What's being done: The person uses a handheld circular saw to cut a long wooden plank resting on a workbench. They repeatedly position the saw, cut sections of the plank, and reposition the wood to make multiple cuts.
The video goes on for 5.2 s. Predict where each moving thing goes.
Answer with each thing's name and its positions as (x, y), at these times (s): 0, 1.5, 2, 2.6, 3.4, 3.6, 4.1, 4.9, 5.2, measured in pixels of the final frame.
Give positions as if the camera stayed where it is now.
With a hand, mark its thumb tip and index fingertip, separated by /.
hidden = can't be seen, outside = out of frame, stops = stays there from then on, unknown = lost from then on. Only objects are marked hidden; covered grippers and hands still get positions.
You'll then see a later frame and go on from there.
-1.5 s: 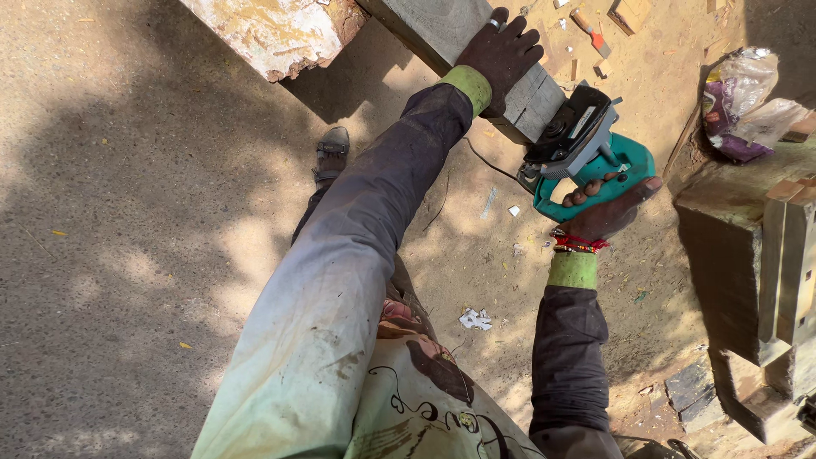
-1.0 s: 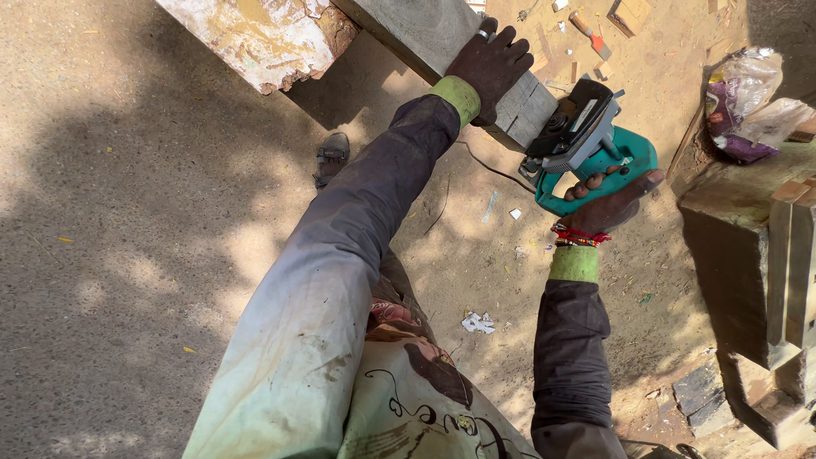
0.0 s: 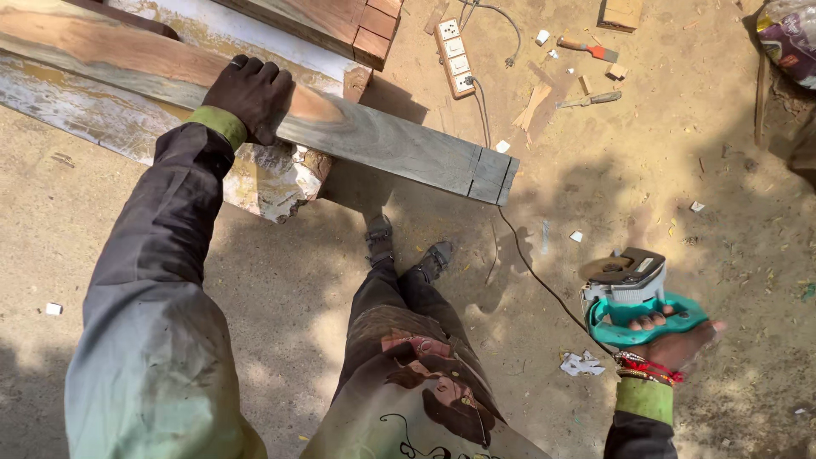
teal handheld circular saw: (634, 300) (593, 253) (545, 196) (541, 205) (540, 284) (533, 287) (521, 281) (533, 277) (544, 277)
long grey and pink wooden plank: (261, 99) (279, 81) (304, 78) (291, 78) (272, 60) stops
left hand: (274, 123)/(278, 81) (416, 163)/(440, 81) (442, 144)/(457, 88) (442, 143)/(464, 88) (539, 216)/(516, 212) (508, 234)/(499, 217) (491, 225)/(490, 217) (518, 215)/(502, 208) (543, 247)/(524, 235)
right hand: (731, 328)/(669, 319) (688, 276)/(620, 261) (638, 187)/(577, 192) (628, 202)/(571, 206) (597, 343)/(552, 318) (589, 342)/(546, 318) (574, 332)/(532, 313) (577, 315)/(539, 301) (571, 299)/(538, 288)

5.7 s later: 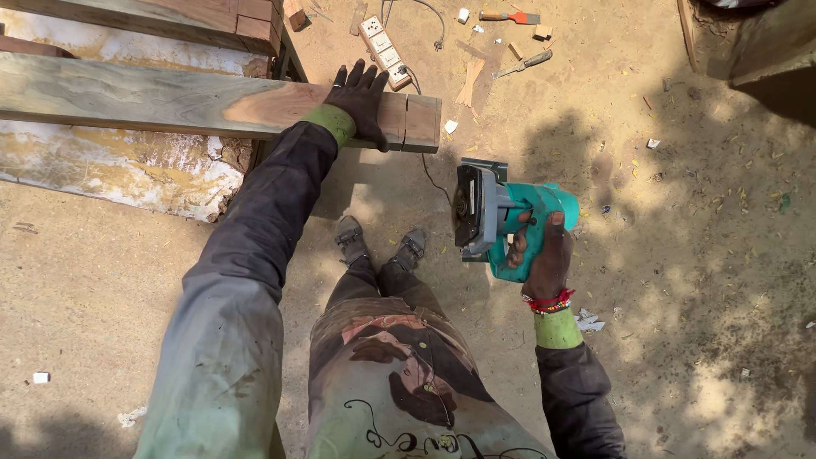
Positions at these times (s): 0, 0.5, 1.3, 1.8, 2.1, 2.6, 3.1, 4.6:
teal handheld circular saw: (506, 217) (468, 155) (464, 159) (452, 154) (451, 152) (463, 125) (467, 119) (473, 93)
long grey and pink wooden plank: (210, 103) (231, 105) (261, 105) (283, 111) (280, 116) (277, 117) (282, 115) (257, 122)
left hand: (382, 148)/(385, 72) (380, 151)/(378, 79) (381, 132)/(383, 79) (385, 133)/(389, 76) (384, 128)/(387, 74) (388, 132)/(391, 72) (391, 133)/(394, 72) (378, 151)/(382, 89)
right hand: (565, 214)/(524, 219) (531, 111)/(496, 140) (514, 138)/(494, 161) (506, 145)/(484, 164) (504, 143)/(483, 159) (517, 86)/(501, 119) (521, 77)/(504, 111) (540, 73)/(507, 92)

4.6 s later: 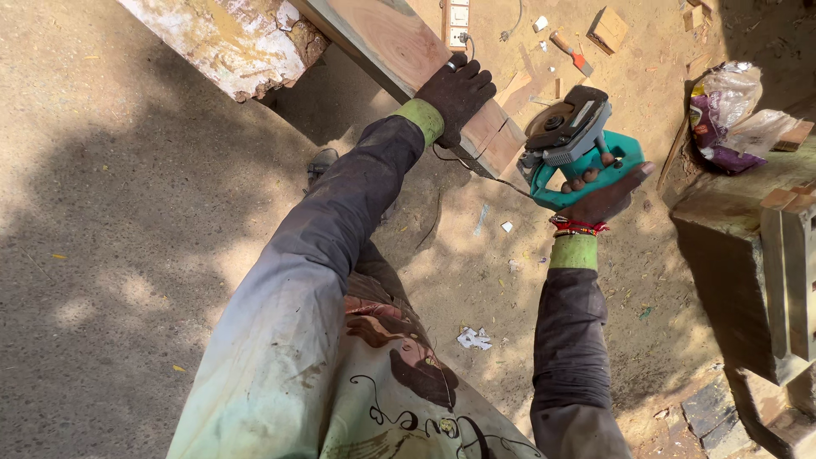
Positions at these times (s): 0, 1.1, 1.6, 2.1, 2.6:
teal handheld circular saw: (576, 148) (564, 262) (594, 164) (491, 119) (399, 157)
long grey and pink wooden plank: (393, 48) outside outside outside (289, 11)
left hand: (445, 138)/(487, 83) (380, 111)/(382, 116) (366, 112)/(365, 121) (333, 106)/(343, 97) (320, 102)/(324, 89)
right hand: (654, 174)/(604, 166) (630, 295)/(590, 278) (680, 166)/(624, 168) (589, 53)/(528, 90) (446, 98)/(424, 123)

